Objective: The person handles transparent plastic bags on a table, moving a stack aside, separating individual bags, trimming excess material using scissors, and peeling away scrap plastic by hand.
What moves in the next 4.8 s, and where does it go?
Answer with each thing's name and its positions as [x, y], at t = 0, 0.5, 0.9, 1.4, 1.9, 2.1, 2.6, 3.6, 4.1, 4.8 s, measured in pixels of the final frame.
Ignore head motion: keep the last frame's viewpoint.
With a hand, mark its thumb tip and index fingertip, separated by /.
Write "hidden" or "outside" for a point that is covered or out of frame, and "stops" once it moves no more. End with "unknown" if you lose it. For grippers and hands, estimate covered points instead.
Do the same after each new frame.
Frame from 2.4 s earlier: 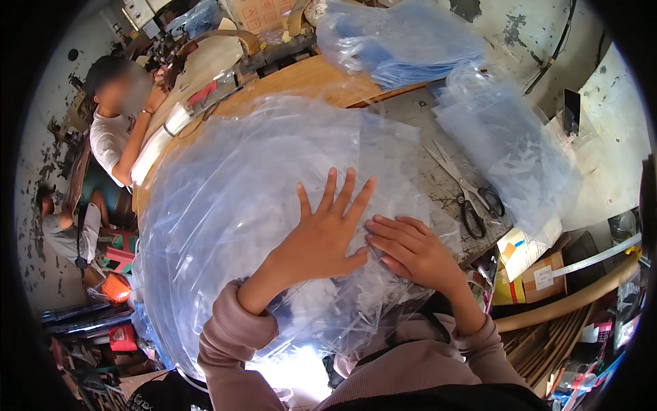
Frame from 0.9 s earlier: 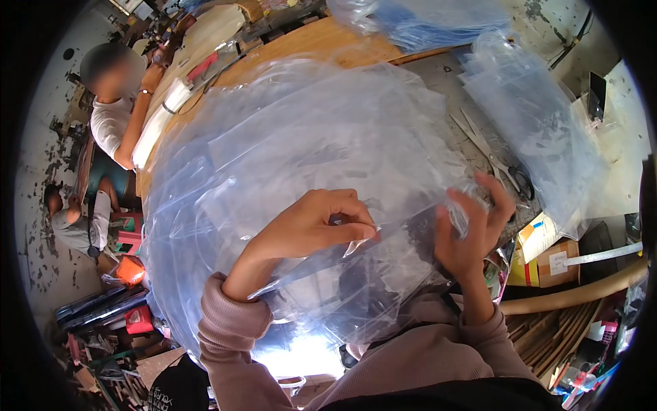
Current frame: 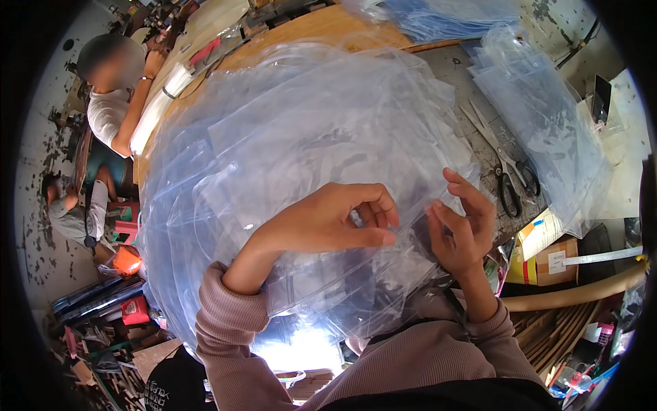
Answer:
left hand: [392, 241]/[388, 225] [389, 241]/[393, 221] [378, 216]/[385, 214] [375, 207]/[381, 209] [351, 239]/[361, 218] [296, 251]/[312, 224] [285, 213]/[300, 214] [287, 215]/[313, 202] [289, 216]/[317, 198] outside
right hand: [428, 207]/[434, 205] [416, 223]/[418, 216] [405, 240]/[401, 230] [398, 257]/[398, 230] [395, 255]/[396, 230] [392, 251]/[394, 224] [392, 248]/[394, 220] [392, 249]/[394, 219] [393, 250]/[397, 218] [399, 246]/[404, 213]

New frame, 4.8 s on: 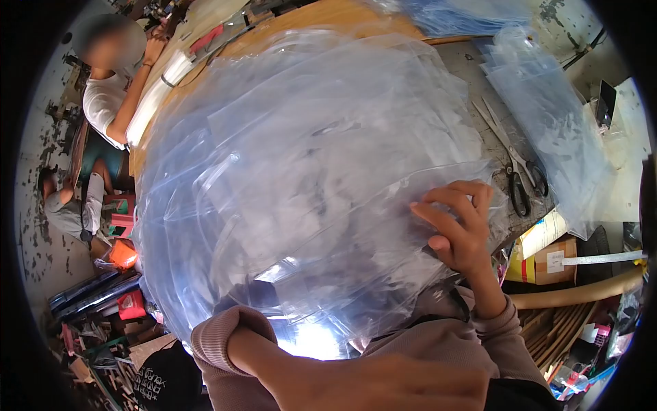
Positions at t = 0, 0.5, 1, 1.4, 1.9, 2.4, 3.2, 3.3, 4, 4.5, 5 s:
clear plastic bag with handles: [344, 175] [342, 181] [392, 213] [391, 196] [399, 180] [411, 175] [415, 204] [413, 201] [439, 213] [453, 231] [570, 162]
left hand: outside outside/[452, 405] [348, 179]/[334, 122] [367, 176]/[359, 122] [352, 167]/[364, 170] [354, 166]/[367, 150] [347, 173]/[357, 168] [346, 177]/[355, 170] [345, 171]/[346, 174] [348, 148]/[333, 136] [342, 153]/[334, 105]
right hand: [416, 244]/[420, 209] [421, 247]/[424, 211] [468, 340]/[474, 318] [453, 157]/[455, 121] [467, 154]/[474, 139] [482, 153]/[476, 134] [467, 177]/[475, 168] [466, 175]/[479, 164] [478, 158]/[492, 118] [540, 203]/[542, 174] unknown

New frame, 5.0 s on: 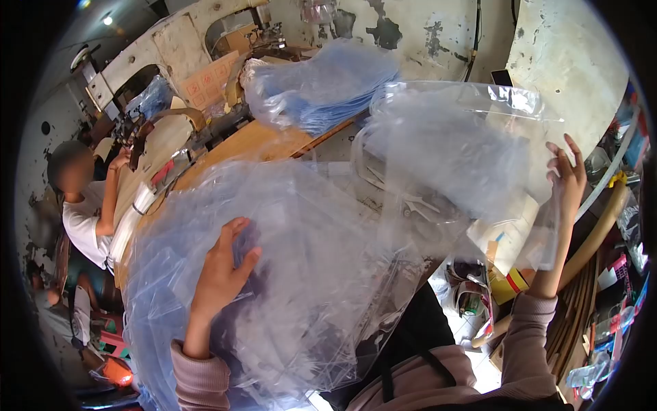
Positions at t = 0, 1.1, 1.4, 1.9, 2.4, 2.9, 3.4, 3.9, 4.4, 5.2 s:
clear plastic bag with handles: [467, 170] [458, 151] [456, 147] hidden hidden hidden hidden hidden hidden hidden
left hand: [254, 250]/[242, 219] [447, 205]/[463, 179] [448, 176]/[444, 174] [452, 166]/[447, 165] [459, 166]/[450, 163] [468, 171]/[459, 160] [460, 165]/[443, 163] [457, 171]/[440, 164] [456, 182]/[445, 165] [454, 168]/[443, 156]
right hand: [560, 150]/[563, 135] [509, 199]/[525, 181] [498, 196]/[492, 180] [500, 221]/[498, 196] [501, 200]/[518, 184] [508, 168]/[517, 162] [493, 187]/[501, 182] [486, 210]/[488, 202] [489, 193]/[497, 182] [496, 203]/[496, 193]

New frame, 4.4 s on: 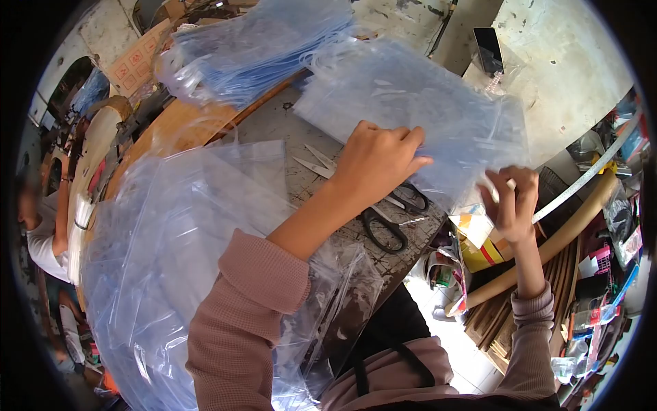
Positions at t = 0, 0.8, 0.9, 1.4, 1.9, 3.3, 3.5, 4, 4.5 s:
left hand: [430, 167]/[414, 142] [427, 148]/[411, 129] [431, 160]/[419, 135] [413, 141]/[409, 127] [412, 138]/[409, 125] [414, 139]/[409, 125] [415, 143]/[409, 126] [405, 150]/[410, 136] [412, 180]/[418, 159]
right hand: [474, 184]/[487, 173] [481, 194]/[483, 183] [494, 176]/[498, 170] [470, 193]/[477, 175] [479, 193]/[480, 176] [478, 185]/[476, 168] [481, 173]/[483, 162] [509, 178]/[495, 163] [505, 156]/[491, 145]

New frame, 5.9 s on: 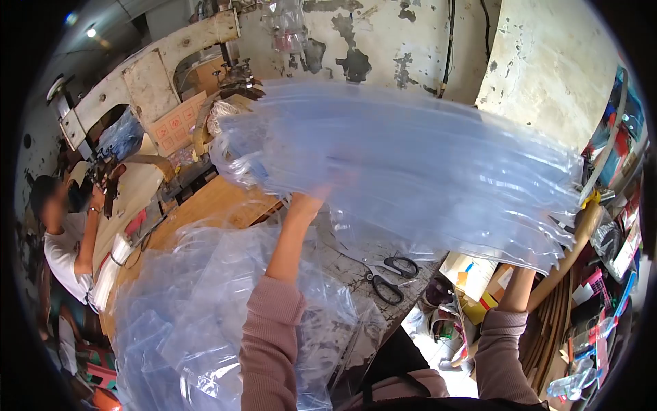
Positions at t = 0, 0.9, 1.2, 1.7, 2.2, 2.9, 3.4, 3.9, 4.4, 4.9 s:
stack of clear plastic bags: [416, 170] [409, 175] [413, 160] [417, 164] [448, 154] [417, 238] [415, 237] [427, 205] [304, 2] [284, 115]
left hand: [337, 172]/[329, 162] [334, 166]/[330, 157] [343, 163]/[339, 153] [353, 160]/[347, 154] [352, 133]/[332, 99] [371, 198]/[352, 231] [370, 218]/[357, 227] [349, 210]/[351, 216] [351, 212]/[358, 220] [348, 233]/[353, 208]
right hand: [520, 207]/[523, 193] [498, 198]/[496, 185] [506, 172]/[546, 122] [469, 159]/[447, 117] [505, 137]/[511, 120] [466, 252]/[461, 246] [468, 256]/[460, 249] [521, 210]/[511, 200] outside [289, 140]/[309, 132]

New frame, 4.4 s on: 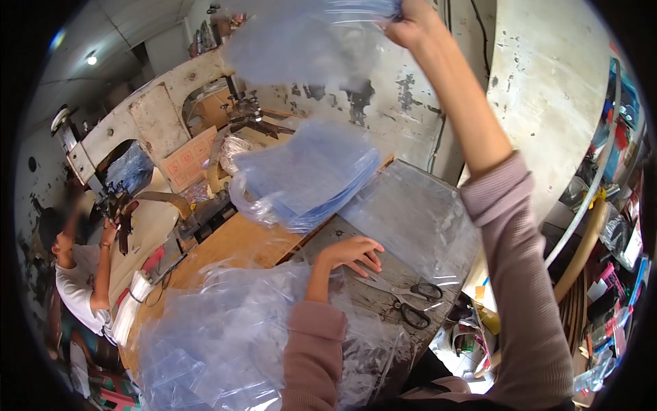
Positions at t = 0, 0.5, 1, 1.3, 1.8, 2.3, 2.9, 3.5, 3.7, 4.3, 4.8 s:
stack of clear plastic bags: [313, 36] [298, 151] [301, 157] [303, 155] [313, 173] stops
clear plastic bag with handles: [257, 339] [257, 339] [257, 339] [257, 339] [257, 339] [257, 339] [289, 365] [291, 366] [300, 362] [308, 346] [310, 342]
left hand: [375, 245]/[381, 250] [373, 265]/[375, 240] [372, 255]/[372, 244] [372, 251]/[374, 247] [378, 243]/[382, 250] [341, 334]/[335, 306] outside outside outside outside/[305, 403] outside/[316, 404]
right hand: [378, 1]/outside [308, 178]/[326, 166] [318, 183]/[331, 166] [318, 181]/[333, 165] [397, 253]/[395, 218] [450, 283]/[451, 267] [355, 410]/[338, 381] [370, 405]/[354, 392] [366, 405]/[356, 397] [346, 407]/[330, 399] outside/[331, 401]

